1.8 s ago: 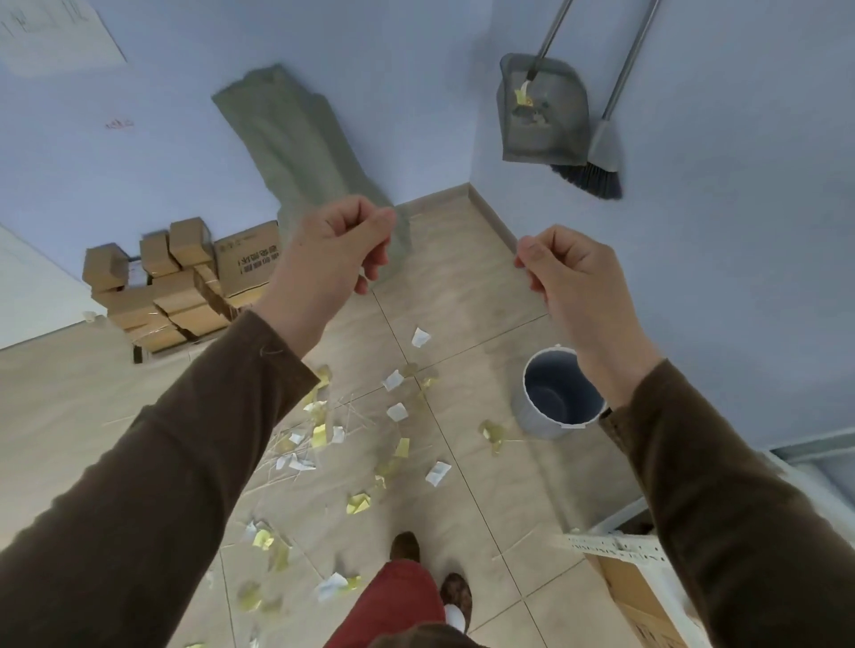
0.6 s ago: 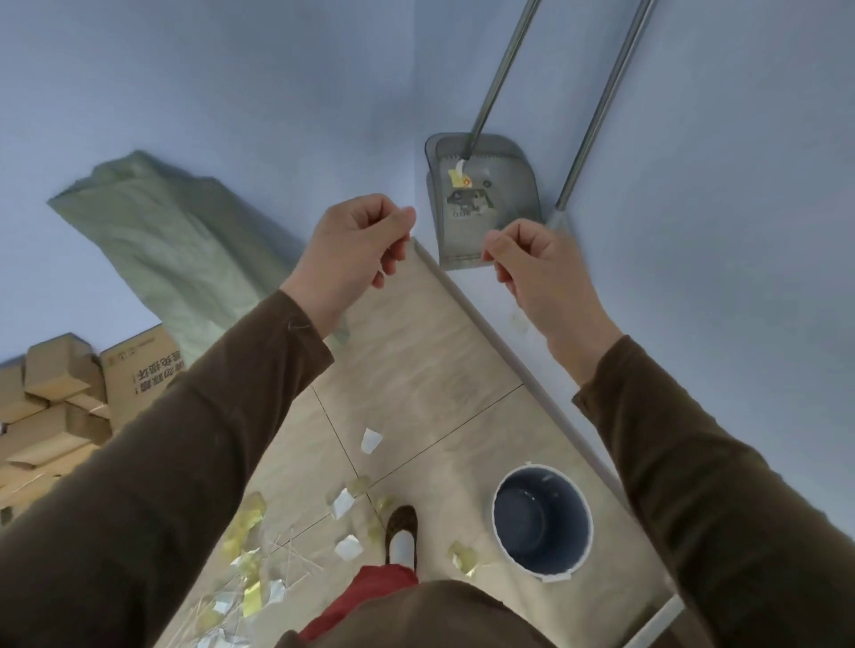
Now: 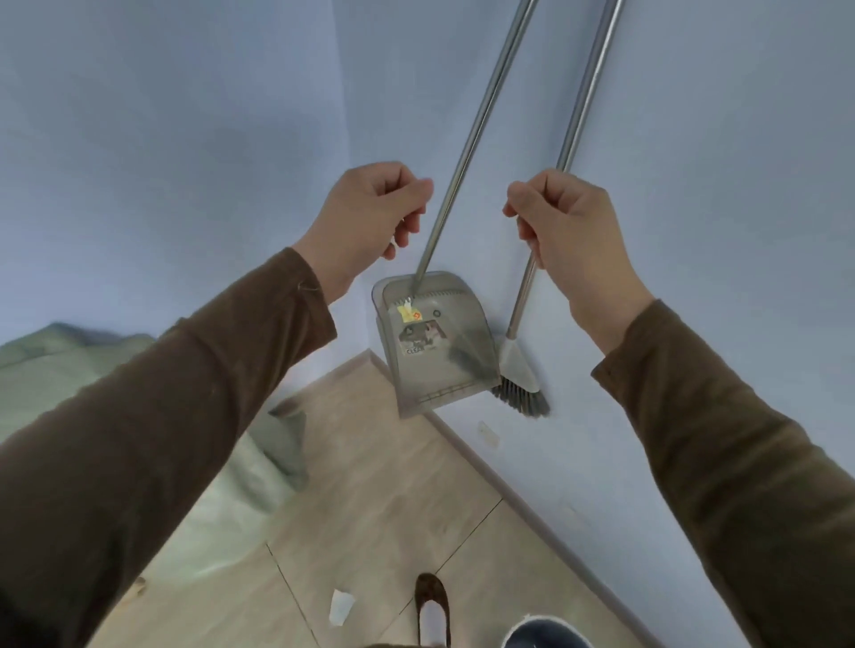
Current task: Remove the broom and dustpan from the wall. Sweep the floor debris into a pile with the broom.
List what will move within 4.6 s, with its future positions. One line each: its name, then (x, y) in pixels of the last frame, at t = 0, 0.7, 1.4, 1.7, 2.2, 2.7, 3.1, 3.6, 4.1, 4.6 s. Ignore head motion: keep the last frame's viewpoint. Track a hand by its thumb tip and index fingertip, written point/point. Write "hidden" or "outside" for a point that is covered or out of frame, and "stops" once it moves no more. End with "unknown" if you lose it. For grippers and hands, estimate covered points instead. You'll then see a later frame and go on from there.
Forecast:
gray long-handled broom: (566, 158) (566, 158) (575, 132) (563, 153) (558, 223) (484, 372) (444, 466) (426, 583) outside outside
translucent gray long-handled dustpan: (430, 327) (430, 327) (437, 284) (436, 293) (433, 330) (398, 470) (379, 569) (346, 610) outside outside
left hand: (427, 182)/(419, 212) outside outside outside outside (385, 318)/(402, 314) (332, 397)/(352, 444) outside outside unknown
right hand: (519, 186)/(513, 222) outside outside outside (604, 8)/(627, 0) (523, 234)/(491, 270) (459, 429)/(456, 422) outside outside outside

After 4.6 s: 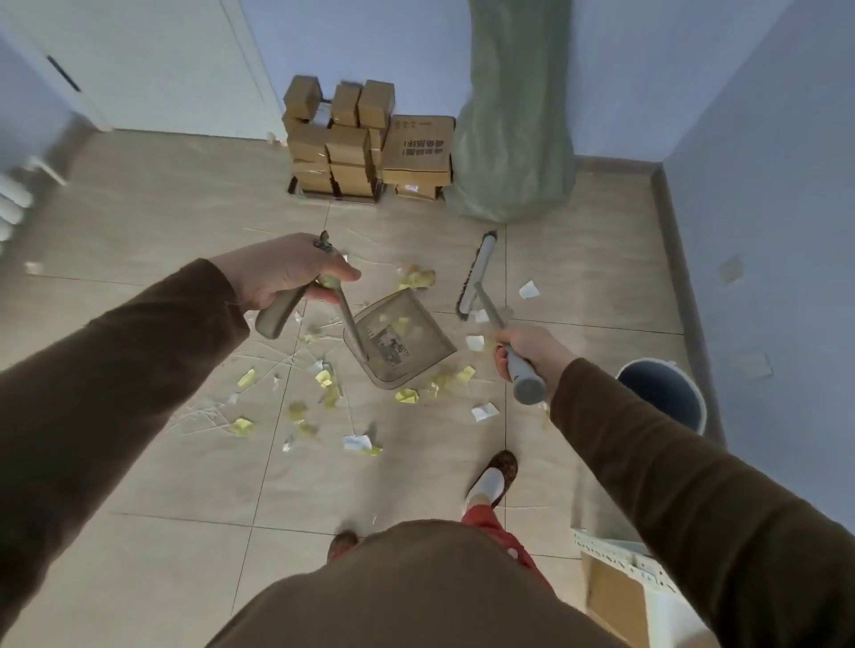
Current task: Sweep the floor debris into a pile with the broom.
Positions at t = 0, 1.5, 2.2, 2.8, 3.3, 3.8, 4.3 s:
gray long-handled broom: (492, 311) (176, 448) (136, 480) (147, 476) (68, 450) (159, 385) (56, 407)
translucent gray long-handled dustpan: (394, 341) (119, 563) (111, 566) (220, 508) stops
debris of yellow and white paper scraps and thin sticks: (327, 374) (327, 374) (327, 374) (327, 374) (40, 419) (137, 319) (66, 323)
left hand: (358, 280)/(348, 276) outside outside outside (4, 544)/(17, 531) (63, 470)/(76, 462) (22, 470)/(34, 466)
right hand: (492, 336)/(490, 342) (94, 522)/(90, 533) (36, 569)/(40, 586) (58, 584)/(61, 589) (4, 499)/outside (121, 395)/(112, 398) (8, 424)/(12, 421)

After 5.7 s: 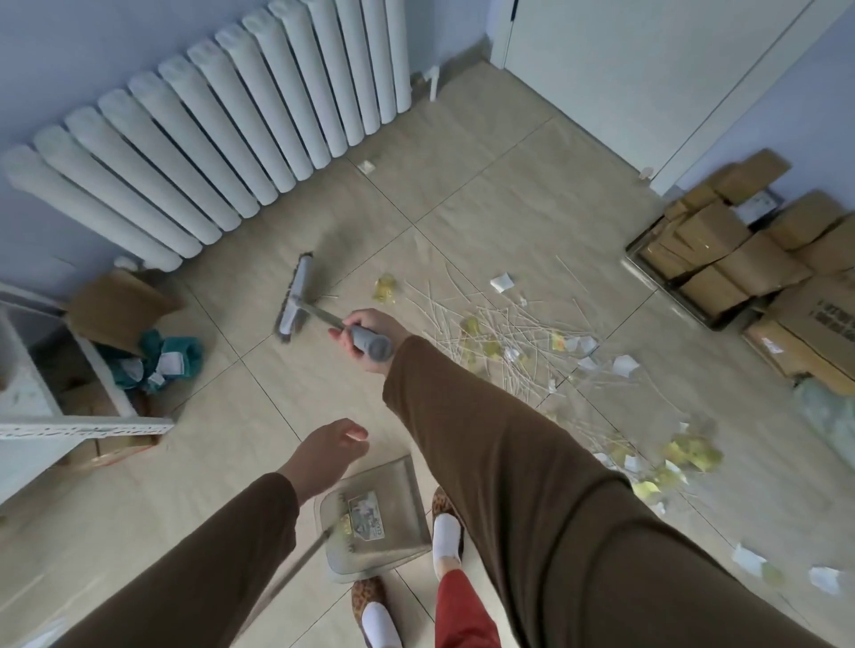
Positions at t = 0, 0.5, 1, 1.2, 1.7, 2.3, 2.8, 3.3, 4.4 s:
gray long-handled broom: (325, 317) (513, 382) (573, 493) (594, 395) (653, 314) (728, 620) outside outside outside
debris of yellow and white paper scraps and thin sticks: (541, 354) (581, 460) outside outside (784, 437) outside outside outside outside
left hand: (364, 445)/(365, 440) (409, 455)/(410, 451) (460, 512)/(461, 502) (488, 475)/(490, 468) (560, 419)/(562, 416) (564, 540)/(569, 535) (681, 604)/(681, 598) (766, 594)/(774, 593) outside
right hand: (345, 326)/(337, 327) (538, 415)/(530, 413) (610, 557)/(600, 554) (615, 435)/(603, 436) (658, 328)/(644, 327) outside outside outside outside

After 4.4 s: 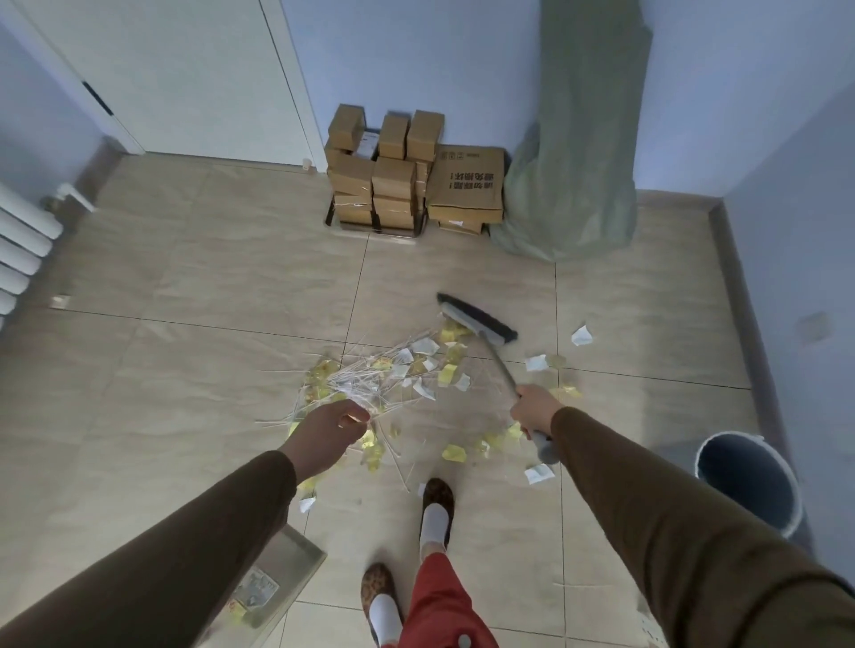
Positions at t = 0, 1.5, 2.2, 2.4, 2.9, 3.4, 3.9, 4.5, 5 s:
gray long-handled broom: (501, 366) (710, 410) (613, 566) (690, 620) outside outside (475, 643) outside outside
debris of yellow and white paper scraps and thin sticks: (394, 383) (484, 400) (441, 502) (428, 515) (431, 518) (417, 556) (385, 545) (350, 563) (326, 587)
left hand: (362, 426)/(369, 422) (573, 438)/(572, 435) (514, 555)/(516, 551) (512, 597)/(516, 596) (496, 610)/(498, 605) (483, 619)/(486, 616) (388, 634)/(393, 624) (356, 644)/(364, 634) outside/(321, 647)
right hand: (521, 413)/(517, 407) (708, 445)/(698, 454) outside/(622, 625) outside outside outside outside outside outside

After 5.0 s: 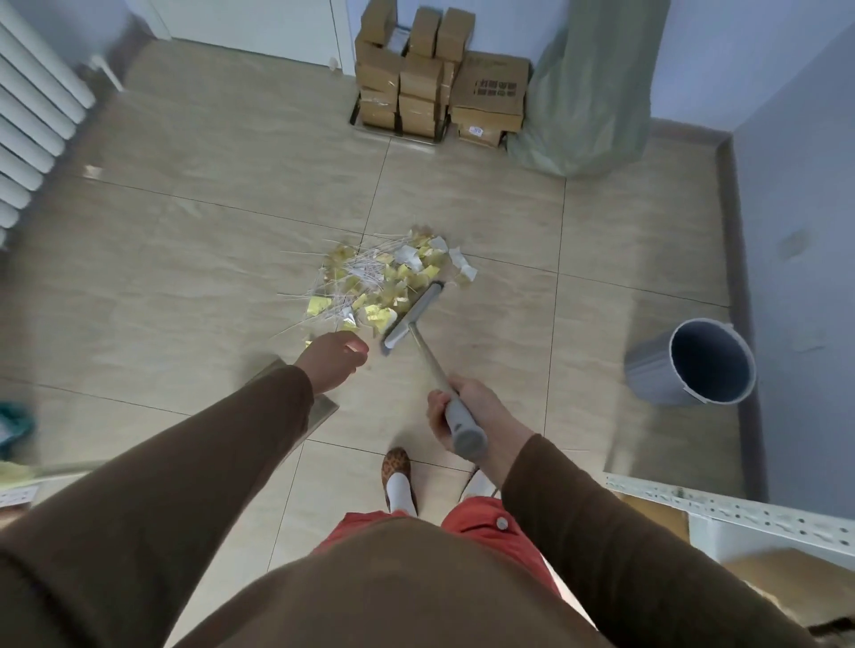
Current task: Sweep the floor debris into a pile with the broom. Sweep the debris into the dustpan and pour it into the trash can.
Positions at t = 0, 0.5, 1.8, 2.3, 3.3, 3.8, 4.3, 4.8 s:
gray long-handled broom: (433, 363) (370, 346) (316, 341) (183, 428) (324, 351) (472, 209) (432, 275) (430, 286)
translucent gray long-handled dustpan: (297, 402) (297, 402) (297, 402) (297, 402) (278, 391) (365, 315) (385, 303) (370, 302)
debris of yellow and white paper scraps and thin sticks: (381, 281) (346, 277) (309, 271) (401, 275) (401, 275) (401, 275) (386, 279) (376, 275)
left hand: (360, 356)/(365, 355) (311, 367)/(316, 365) (208, 320)/(219, 317) outside (146, 355)/(140, 366) (295, 246)/(289, 259) (348, 215)/(341, 229) (320, 219)/(311, 223)
right hand: (436, 376)/(433, 388) (382, 379)/(376, 394) (360, 374)/(353, 359) (217, 449)/(218, 445) (342, 382)/(347, 369) (483, 234)/(478, 236) (445, 299)/(440, 300) (459, 302)/(456, 302)

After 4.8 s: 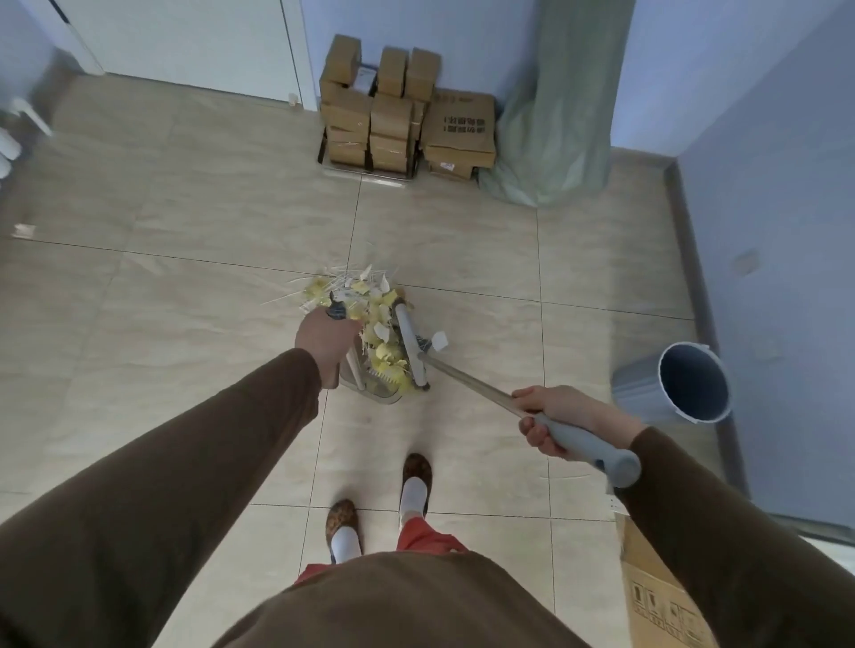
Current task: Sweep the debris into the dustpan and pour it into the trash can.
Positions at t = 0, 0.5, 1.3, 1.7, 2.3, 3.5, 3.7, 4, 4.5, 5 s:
gray long-handled broom: (481, 387) (470, 293) (456, 381) (490, 361) (354, 257) (493, 320) (463, 324) (429, 370) (442, 394) (501, 400)
translucent gray long-handled dustpan: (374, 363) (360, 364) (355, 370) (361, 365) (362, 361) (359, 360) (357, 359) (353, 360) (352, 361) (364, 315)
debris of yellow and white paper scraps and thin sticks: (370, 327) (359, 326) (352, 356) (362, 349) (353, 345) (374, 346) (374, 346) (357, 359) (355, 355) (371, 307)
left hand: (355, 324)/(346, 329) (332, 323)/(319, 330) (326, 322)/(315, 325) (329, 331)/(311, 341) (330, 323)/(328, 322) (315, 331)/(314, 323) (315, 329)/(317, 325) (330, 301)/(319, 314) (304, 372)/(307, 361) (282, 381)/(287, 359)
right hand: (515, 403)/(512, 404) (483, 314)/(482, 308) (500, 413)/(482, 402) (538, 401)/(519, 386) (409, 280)/(386, 267) (531, 347)/(522, 343) (469, 354)/(473, 342) (451, 404)/(442, 385) (471, 435)/(460, 409) (532, 437)/(533, 430)

